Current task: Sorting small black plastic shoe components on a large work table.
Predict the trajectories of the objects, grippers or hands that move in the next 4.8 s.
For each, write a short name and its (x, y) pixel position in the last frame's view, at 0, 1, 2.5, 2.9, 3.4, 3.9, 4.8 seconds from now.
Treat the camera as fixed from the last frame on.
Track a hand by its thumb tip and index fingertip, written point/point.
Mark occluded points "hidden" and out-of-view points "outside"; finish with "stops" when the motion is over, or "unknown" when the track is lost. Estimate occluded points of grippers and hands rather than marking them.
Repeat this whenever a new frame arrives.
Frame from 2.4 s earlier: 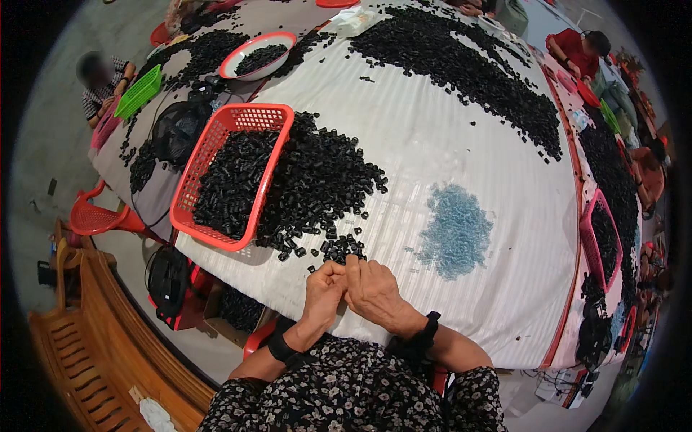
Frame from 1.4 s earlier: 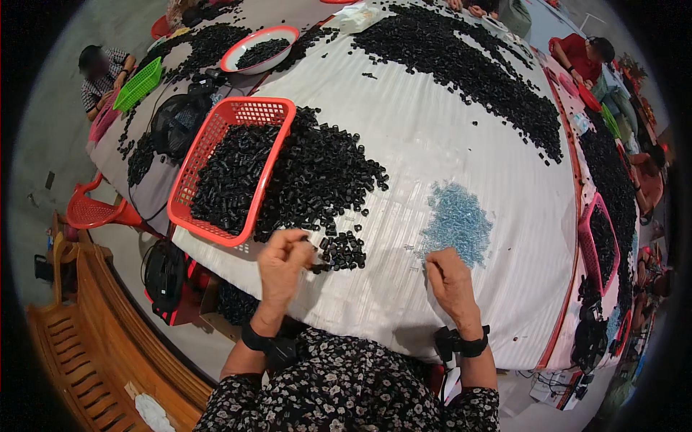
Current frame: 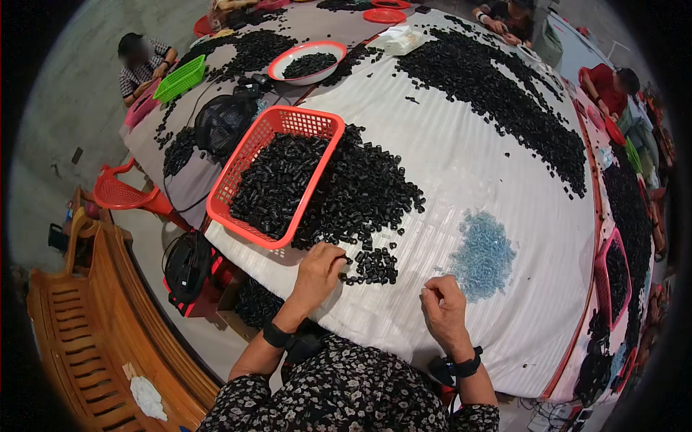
small black plastic shell: (348, 260) (379, 289) (383, 296) (382, 299) (385, 320) (381, 319) (382, 288)
small black plastic cap: hidden hidden hidden hidden hidden (394, 246) (395, 279)
left hand: (340, 258)/(340, 253) (380, 294)/(382, 286) (381, 298)/(386, 292) (379, 300)/(383, 296) (380, 322)/(387, 317) (376, 318)/(382, 317) (377, 290)/(381, 286)
right hand: (427, 292)/(429, 289) (394, 289)/(396, 284) (394, 295)/(394, 291) (393, 297)/(393, 294) (396, 316)/(401, 318) (402, 249)/(401, 242) (400, 278)/(399, 274)

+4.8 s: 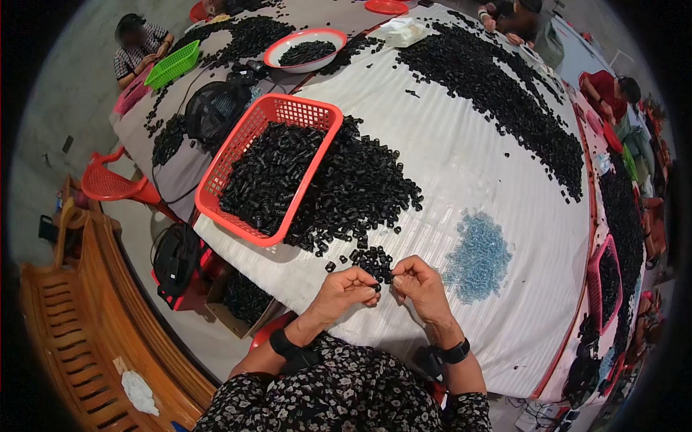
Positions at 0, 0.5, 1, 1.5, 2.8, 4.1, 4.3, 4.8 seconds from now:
small black plastic cap: (390, 279) (389, 287) (387, 293) hidden hidden hidden hidden hidden
left hand: (371, 289)/(375, 285) (376, 289)/(379, 287) (380, 295)/(381, 290) (381, 291)/(376, 292) (379, 288)/(375, 292) (324, 238)/(321, 226) (280, 207)/(271, 191) (400, 273)/(397, 268)
right hand: (395, 278)/(394, 274) (392, 290)/(390, 284) (392, 292)/(390, 290) (385, 295)/(385, 285) (380, 296)/(381, 283) (431, 275)/(432, 270) (432, 273)/(433, 266) (427, 278)/(432, 273)

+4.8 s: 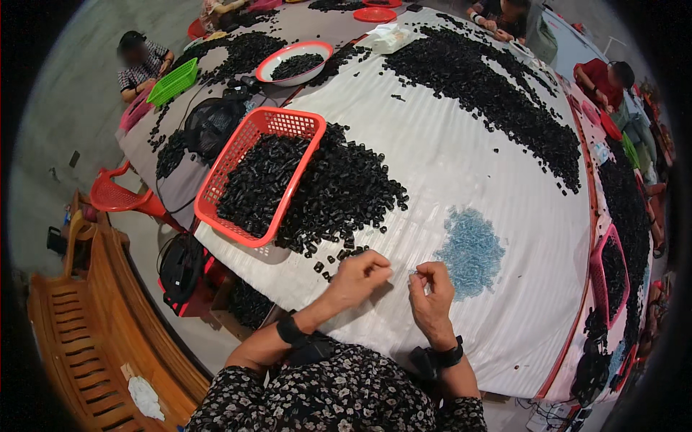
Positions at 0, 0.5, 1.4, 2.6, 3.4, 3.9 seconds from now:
left hand: (388, 271)/(386, 267) (405, 276)/(404, 276) (406, 280)/(400, 283) (404, 278)/(401, 284) (352, 246)/(353, 242) (363, 257)/(366, 254)

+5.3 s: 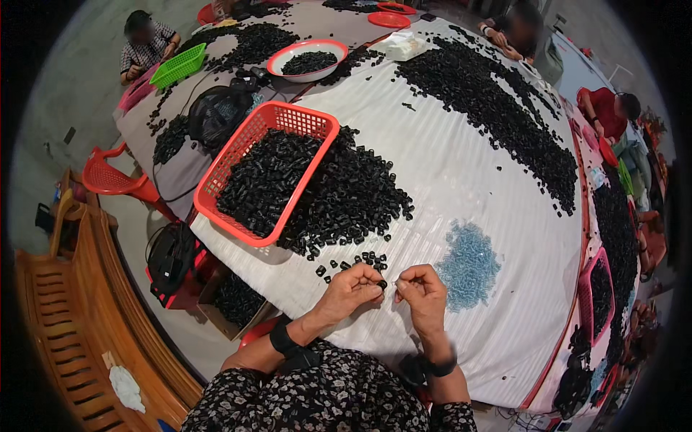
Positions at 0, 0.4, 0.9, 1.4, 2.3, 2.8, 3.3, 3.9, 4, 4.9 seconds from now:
small black plastic shell: (383, 284) (385, 290) (383, 295) (371, 298) (362, 296) (364, 288) (366, 292) (365, 293) hidden hidden
left hand: (379, 287)/(384, 280) (381, 292)/(385, 287) (379, 296)/(380, 294) (366, 297)/(370, 296) (357, 297)/(362, 294) (358, 289)/(363, 286) (361, 292)/(365, 289) (361, 294)/(362, 293) (362, 293)/(360, 292) (359, 286)/(359, 286)
right hand: (400, 283)/(403, 279) (395, 287)/(399, 285) (392, 299)/(391, 295) (394, 289)/(391, 283) (393, 238)/(394, 233) (383, 278)/(380, 272) (374, 290)/(373, 288) (375, 294)/(374, 291) (369, 296)/(368, 290) (358, 299)/(360, 288)

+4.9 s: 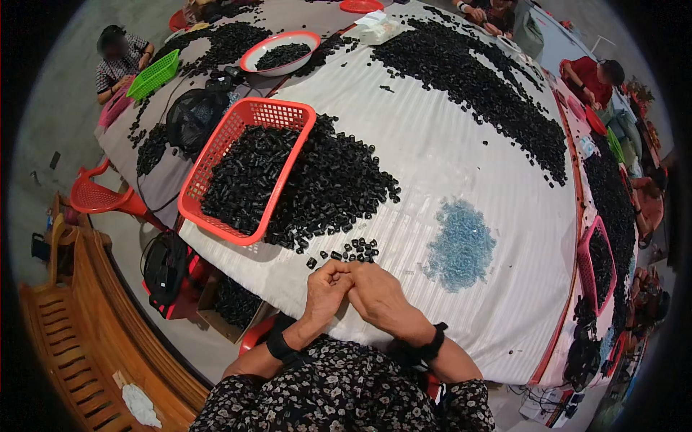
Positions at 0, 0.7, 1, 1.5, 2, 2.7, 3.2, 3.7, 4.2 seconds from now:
small black plastic shell: hidden hidden hidden hidden (360, 266) (369, 289) (370, 301) (361, 296) (359, 292)
left hand: (352, 275)/(352, 275) (244, 201)/(236, 190) (320, 221)/(325, 213) (341, 233)/(342, 229) (355, 267)/(362, 262) (365, 292)/(370, 285) (366, 302)/(370, 297) (357, 296)/(361, 294) (354, 292)/(358, 290)
right hand: (352, 289)/(353, 277) (406, 278)/(408, 275) (403, 275)/(403, 267) (404, 274)/(402, 267) (398, 279)/(399, 274) (375, 288)/(381, 284) (381, 264)/(382, 265) (367, 227)/(365, 223) (391, 224)/(391, 218)

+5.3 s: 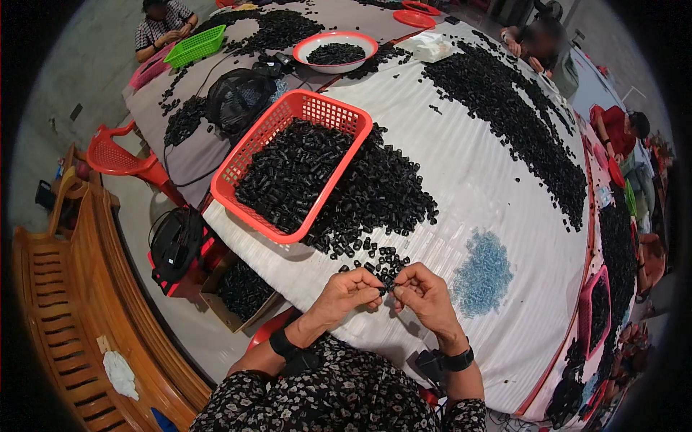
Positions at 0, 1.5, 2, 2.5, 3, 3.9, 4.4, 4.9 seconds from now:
small black plastic shell: hidden hidden hidden hidden hidden (345, 267) (354, 264) (388, 296)
left hand: (375, 291)/(381, 288) (380, 288)/(372, 295) (381, 287)/(385, 278) (314, 220)/(309, 217) (275, 195)/(269, 183) (341, 274)/(343, 264) (350, 271)/(347, 265) (385, 303)/(390, 288)
right hand: (398, 287)/(397, 281) (379, 301)/(381, 290) (386, 300)/(390, 283) (442, 289)/(446, 289) (432, 287)/(435, 282) (429, 286)/(434, 286) (426, 291)/(430, 289) (404, 297)/(407, 289)

